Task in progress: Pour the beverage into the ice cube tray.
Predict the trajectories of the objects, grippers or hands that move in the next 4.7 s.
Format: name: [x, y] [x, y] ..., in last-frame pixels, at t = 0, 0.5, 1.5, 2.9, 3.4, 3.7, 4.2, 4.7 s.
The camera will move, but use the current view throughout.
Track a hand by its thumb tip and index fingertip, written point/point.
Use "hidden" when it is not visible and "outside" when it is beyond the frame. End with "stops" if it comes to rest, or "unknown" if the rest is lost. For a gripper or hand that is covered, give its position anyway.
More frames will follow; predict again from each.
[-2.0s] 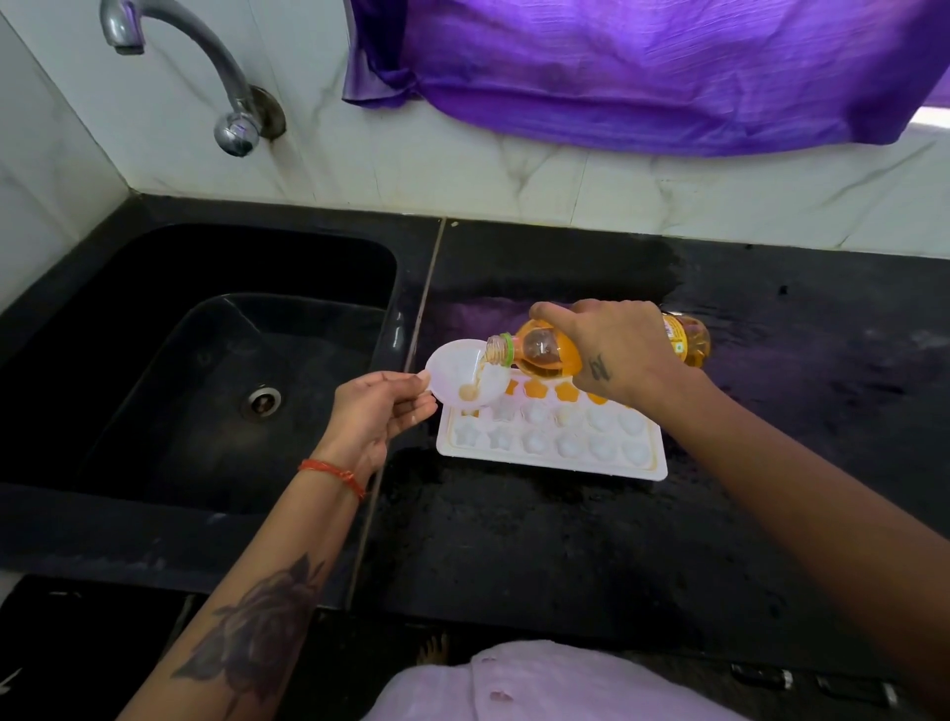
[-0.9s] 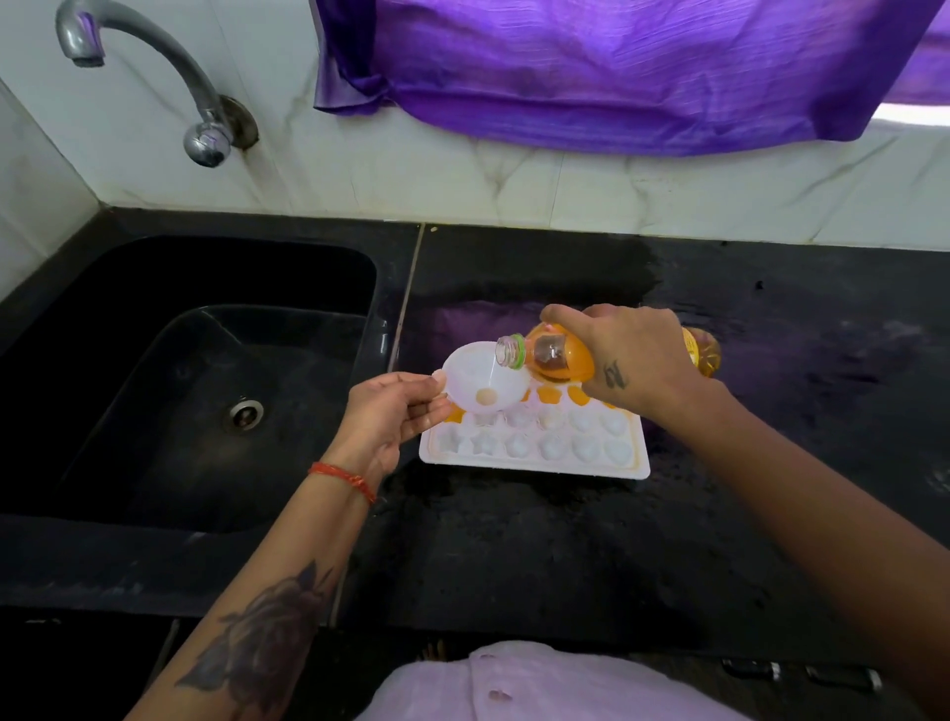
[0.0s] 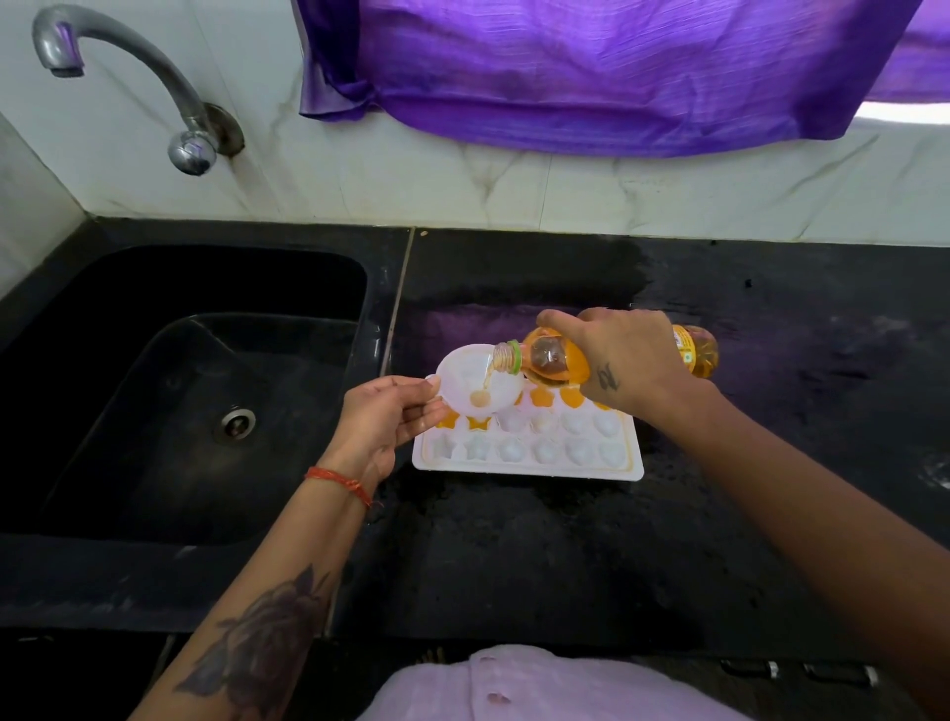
plastic bottle of orange drink: [612, 354] [637, 358] [652, 361] [693, 372] [728, 379] [738, 376] [729, 377] [764, 385]
small white funnel: [479, 381] [508, 380] [518, 376] [556, 383] [583, 387] [588, 387] [589, 385] [616, 389]
left hand: [438, 386]/[436, 387] [468, 384]/[466, 384] [475, 380]/[475, 381] [514, 383]/[511, 384] [541, 385]/[540, 386] [547, 385]/[545, 385] [545, 384]/[544, 384] [575, 385]/[571, 388]
right hand: [567, 363]/[540, 307] [591, 366]/[566, 309] [603, 371]/[584, 310] [647, 373]/[629, 321] [686, 382]/[654, 326] [684, 377]/[660, 320] [680, 381]/[659, 325] [708, 384]/[687, 328]

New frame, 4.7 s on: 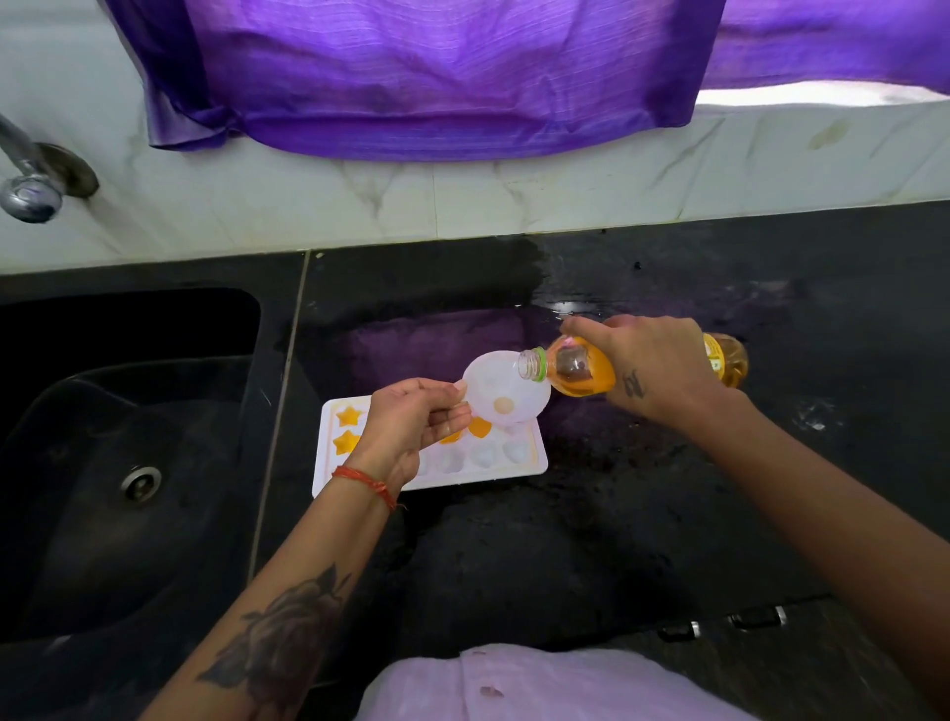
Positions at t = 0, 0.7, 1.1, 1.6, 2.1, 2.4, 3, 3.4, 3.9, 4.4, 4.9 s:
plastic bottle of orange drink: [638, 363] [652, 364] [629, 363] [527, 365] [465, 386] [464, 387] [467, 380] [464, 381] [484, 383] [510, 384] [506, 388]
small white funnel: [505, 388] [519, 389] [510, 386] [396, 397] [324, 436] [329, 443] [330, 443] [330, 442] [351, 429] [369, 434] [369, 432]
left hand: [466, 390]/[462, 393] [480, 388]/[478, 389] [469, 388]/[467, 390] [347, 409]/[347, 410] [276, 454]/[273, 455] [283, 458]/[279, 457] [285, 458]/[281, 458] [284, 459]/[282, 457] [302, 446]/[301, 444] [323, 445]/[320, 445] [322, 445]/[319, 446]
right hand: [592, 370]/[563, 318] [596, 372]/[577, 315] [585, 374]/[561, 315] [493, 384]/[459, 317] [443, 405]/[391, 345] [430, 401]/[383, 348] [431, 386]/[379, 345] [433, 386]/[379, 342] [460, 394]/[404, 342] [468, 384]/[419, 341] [470, 393]/[421, 342]

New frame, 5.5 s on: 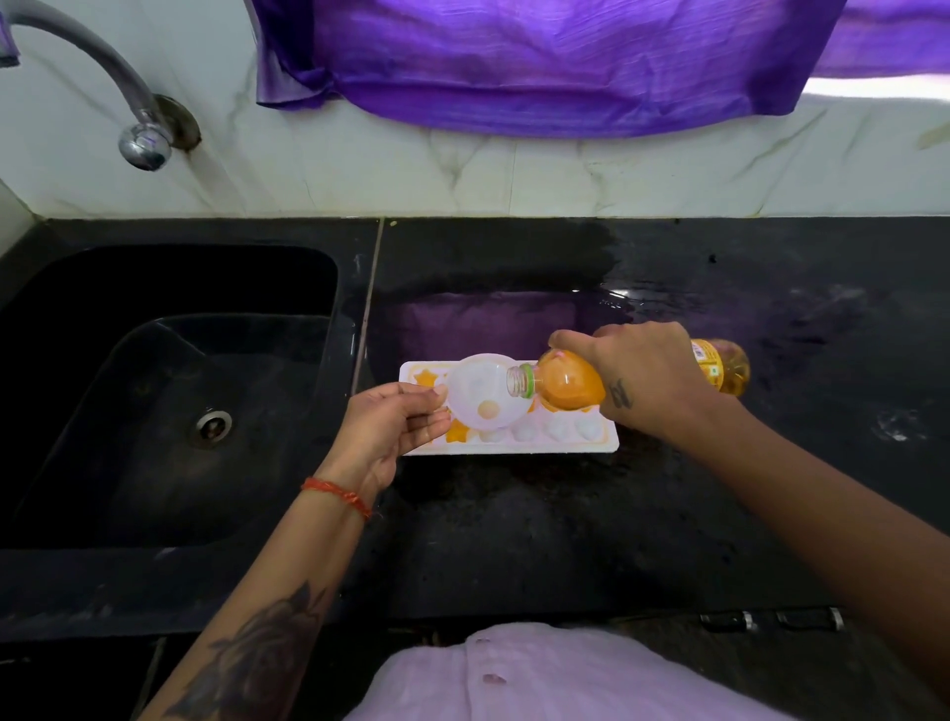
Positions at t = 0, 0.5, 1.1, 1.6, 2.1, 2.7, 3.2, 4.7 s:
plastic bottle of orange drink: [631, 375] [632, 374] [663, 385] [683, 390] [678, 390] [713, 391] [720, 391] [773, 398]
small white funnel: [488, 392] [491, 393] [520, 394] [536, 397] [534, 394] [562, 392] [568, 394] [616, 396]
left hand: [446, 396]/[441, 397] [447, 398]/[443, 398] [479, 394]/[470, 395] [494, 397]/[487, 398] [489, 396]/[484, 396] [516, 389]/[510, 391] [521, 392]/[518, 391] [568, 392]/[563, 392]
right hand: [584, 372]/[547, 325] [581, 375]/[549, 326] [603, 386]/[583, 330] [633, 385]/[600, 335] [615, 385]/[598, 335] [657, 385]/[625, 327] [667, 383]/[635, 327] [707, 396]/[689, 337]

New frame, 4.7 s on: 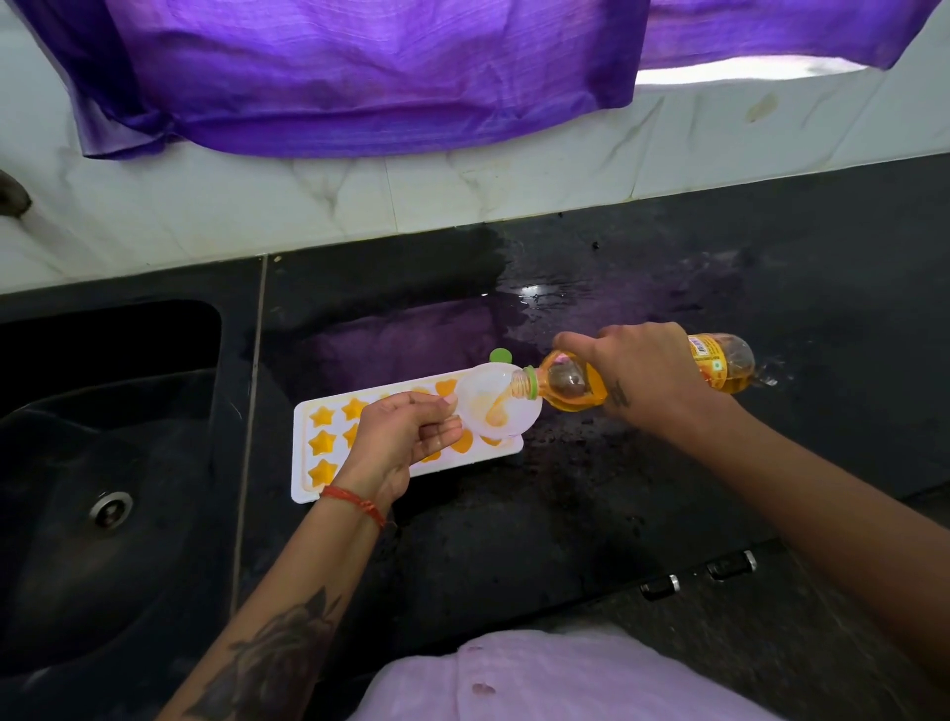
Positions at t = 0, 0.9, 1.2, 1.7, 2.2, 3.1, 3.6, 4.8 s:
plastic bottle of orange drink: [638, 373] [533, 316] [437, 257] [403, 274] [402, 278] stops
small white funnel: [497, 400] [448, 365] [337, 306] [317, 324] [294, 328] stops
green bottle cap: [500, 357] [500, 357] [500, 357] [500, 357] [500, 357] [398, 190] [390, 197] [398, 194]
left hand: [457, 403]/[451, 405] [401, 379]/[403, 376] [299, 324]/[299, 323] [290, 348]/[289, 351] [410, 292]/[352, 221] [433, 274]/[388, 216] stops
right hand: [587, 381]/[559, 329] [498, 343]/[511, 250] [404, 276]/[441, 197] [373, 287]/[417, 225] [515, 361]/[470, 336] [407, 198]/[376, 181] [390, 197]/[373, 188] [393, 213]/[385, 182]

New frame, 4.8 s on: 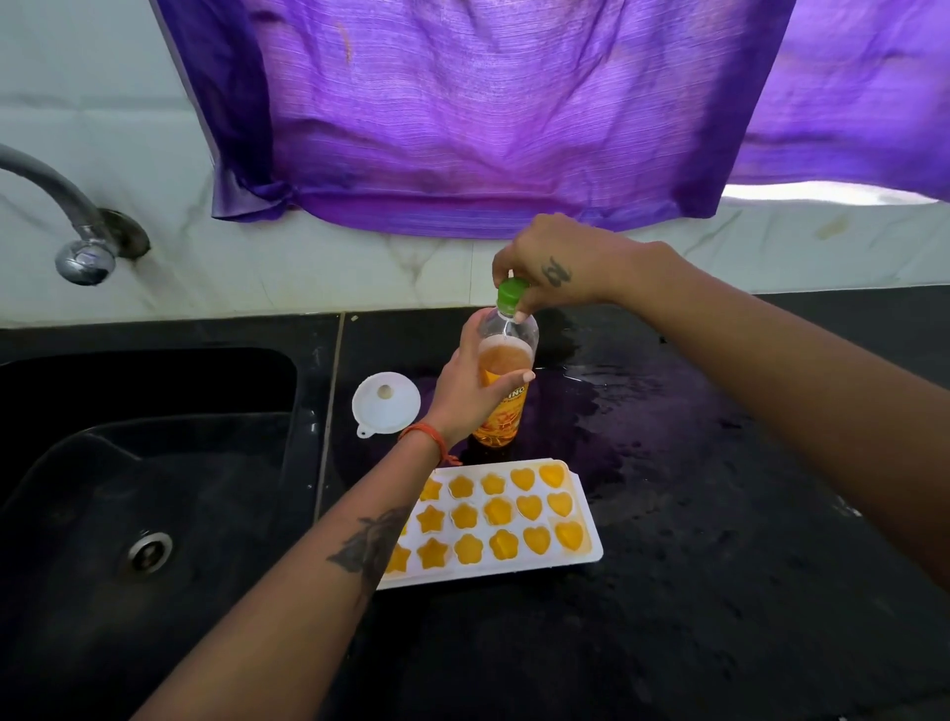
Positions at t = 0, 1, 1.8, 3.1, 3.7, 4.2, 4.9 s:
plastic bottle of orange drink: [503, 370] [504, 371] [507, 372] [504, 371] [503, 371] [503, 369] [505, 273]
green bottle cap: [512, 291] [515, 295] [517, 293] [508, 289] [513, 297] [511, 294] [519, 204]
left hand: [530, 368]/[490, 307] [530, 370]/[491, 306] [535, 371]/[494, 304] [531, 370]/[489, 304] [529, 384]/[488, 307] [371, 406]/[341, 378] [372, 403]/[371, 397]
right hand: [507, 309]/[500, 278] [520, 311]/[490, 278] [489, 282]/[530, 279] [496, 289]/[493, 271] [517, 316]/[541, 273] [475, 405]/[519, 363] [478, 299]/[516, 278]

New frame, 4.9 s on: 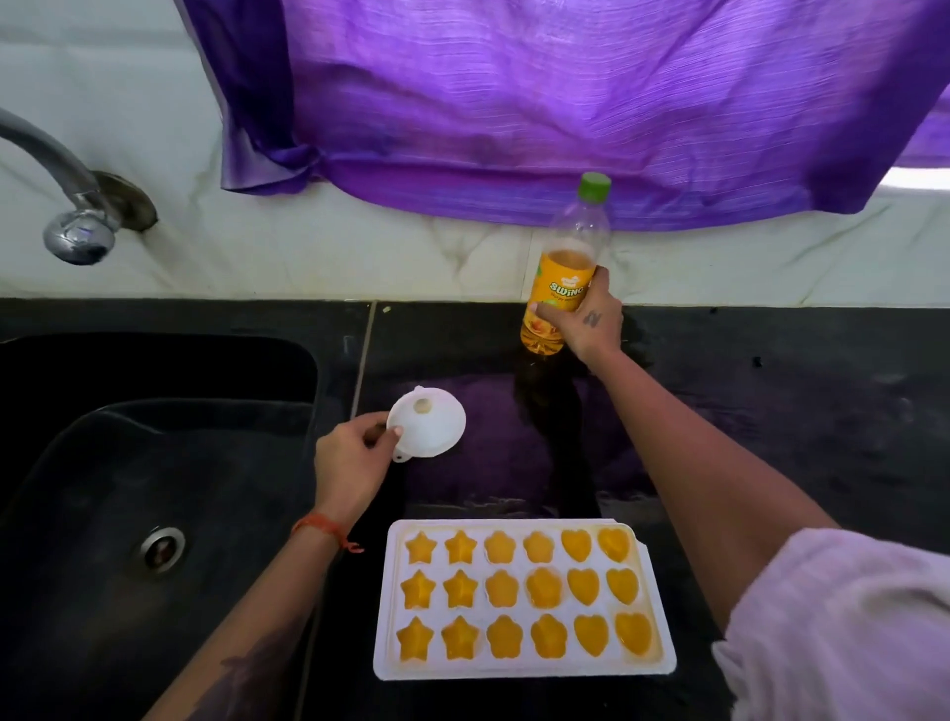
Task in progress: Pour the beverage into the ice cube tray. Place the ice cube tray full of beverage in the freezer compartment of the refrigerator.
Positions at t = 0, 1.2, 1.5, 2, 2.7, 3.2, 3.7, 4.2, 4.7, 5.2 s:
small white funnel: [426, 422] [433, 339] [446, 343] [446, 343] [446, 343] hidden hidden hidden hidden hidden
left hand: [397, 427]/[396, 417] [398, 398]/[432, 371] [421, 405]/[437, 382] [385, 579]/[355, 534] outside unknown
right hand: [531, 304]/[579, 279] [573, 426]/[590, 404] [563, 478]/[567, 439] [638, 598]/[632, 542] outside unknown

